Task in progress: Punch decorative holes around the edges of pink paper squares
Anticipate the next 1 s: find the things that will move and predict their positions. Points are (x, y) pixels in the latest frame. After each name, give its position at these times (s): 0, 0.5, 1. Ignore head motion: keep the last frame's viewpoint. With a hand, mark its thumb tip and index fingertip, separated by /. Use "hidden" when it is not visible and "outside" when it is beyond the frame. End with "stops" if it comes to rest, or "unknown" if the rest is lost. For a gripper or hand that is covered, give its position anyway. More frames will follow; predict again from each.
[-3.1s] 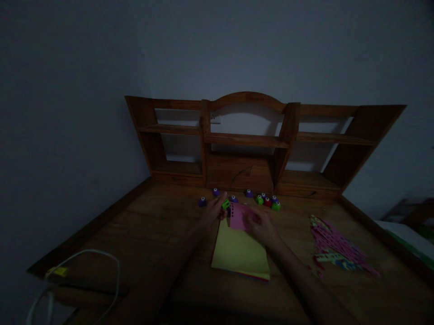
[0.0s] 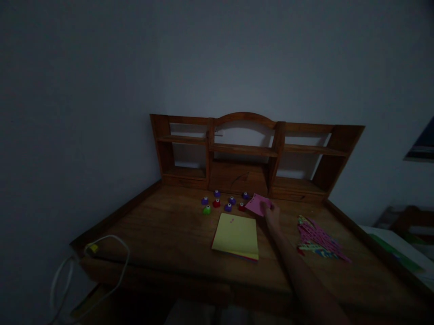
pink paper square: (258, 205) (259, 206) (268, 192)
right hand: (263, 202)/(262, 202) (266, 202)/(264, 203) (274, 192)/(272, 193)

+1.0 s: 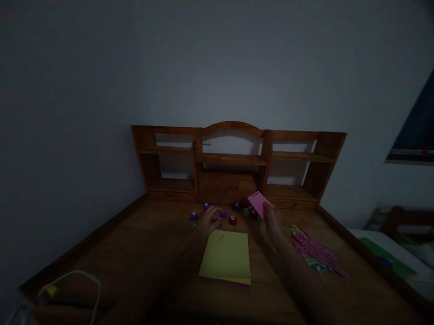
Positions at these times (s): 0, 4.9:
left hand: (221, 220)/(225, 213) (255, 217)/(256, 211)

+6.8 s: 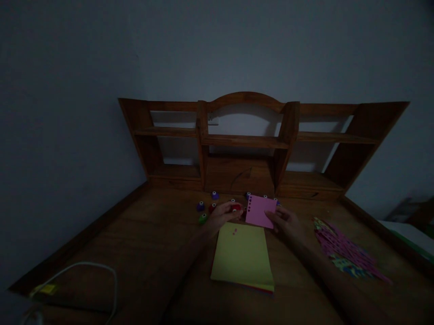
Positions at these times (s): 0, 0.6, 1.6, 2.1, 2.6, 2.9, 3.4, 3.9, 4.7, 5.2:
red craft punch: (235, 208) (239, 212) (234, 213) (237, 211) (240, 214) (240, 214) (241, 219) stops
left hand: (243, 212)/(243, 207) (246, 221)/(243, 210) (243, 215)/(243, 213) (245, 219)/(244, 211) (246, 220)/(245, 211) (247, 221)/(246, 212) (247, 228)/(246, 218) (248, 230)/(247, 221) stops
right hand: (268, 212)/(266, 213) (268, 211)/(266, 215) (272, 210)/(271, 214) (273, 210)/(272, 214) (270, 212)/(267, 215) (270, 212)/(267, 216) (268, 214)/(267, 220) (265, 216)/(265, 222) stops

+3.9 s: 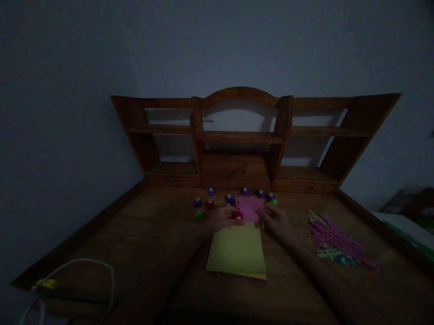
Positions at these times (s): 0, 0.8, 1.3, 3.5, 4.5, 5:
pink paper square: (249, 209) (249, 210) (249, 211) (248, 209) (256, 204) (256, 205)
red craft punch: (237, 216) (237, 215) (238, 215) (237, 214) (218, 199) (218, 200)
left hand: (243, 223)/(243, 215) (243, 223)/(243, 215) (244, 222)/(243, 216) (242, 220)/(242, 214) (214, 191)/(226, 203) (216, 192)/(226, 202)

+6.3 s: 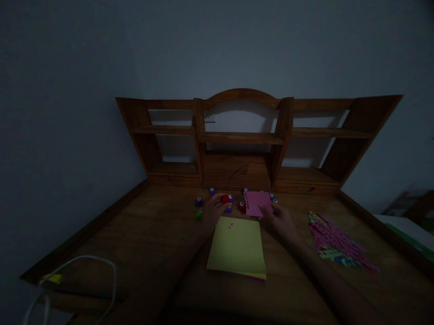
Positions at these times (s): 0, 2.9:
red craft punch: (226, 200) (241, 194)

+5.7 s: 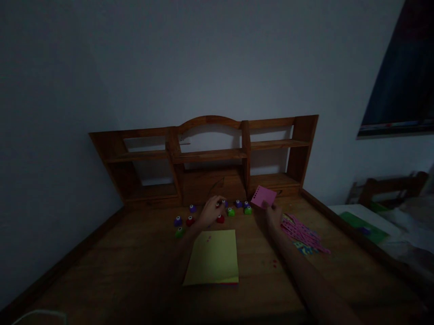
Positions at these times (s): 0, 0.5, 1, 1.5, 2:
left hand: (224, 203)/(227, 200) (240, 207)/(243, 201) (245, 212)/(247, 206) (252, 211)/(250, 202) (237, 204)/(237, 200)

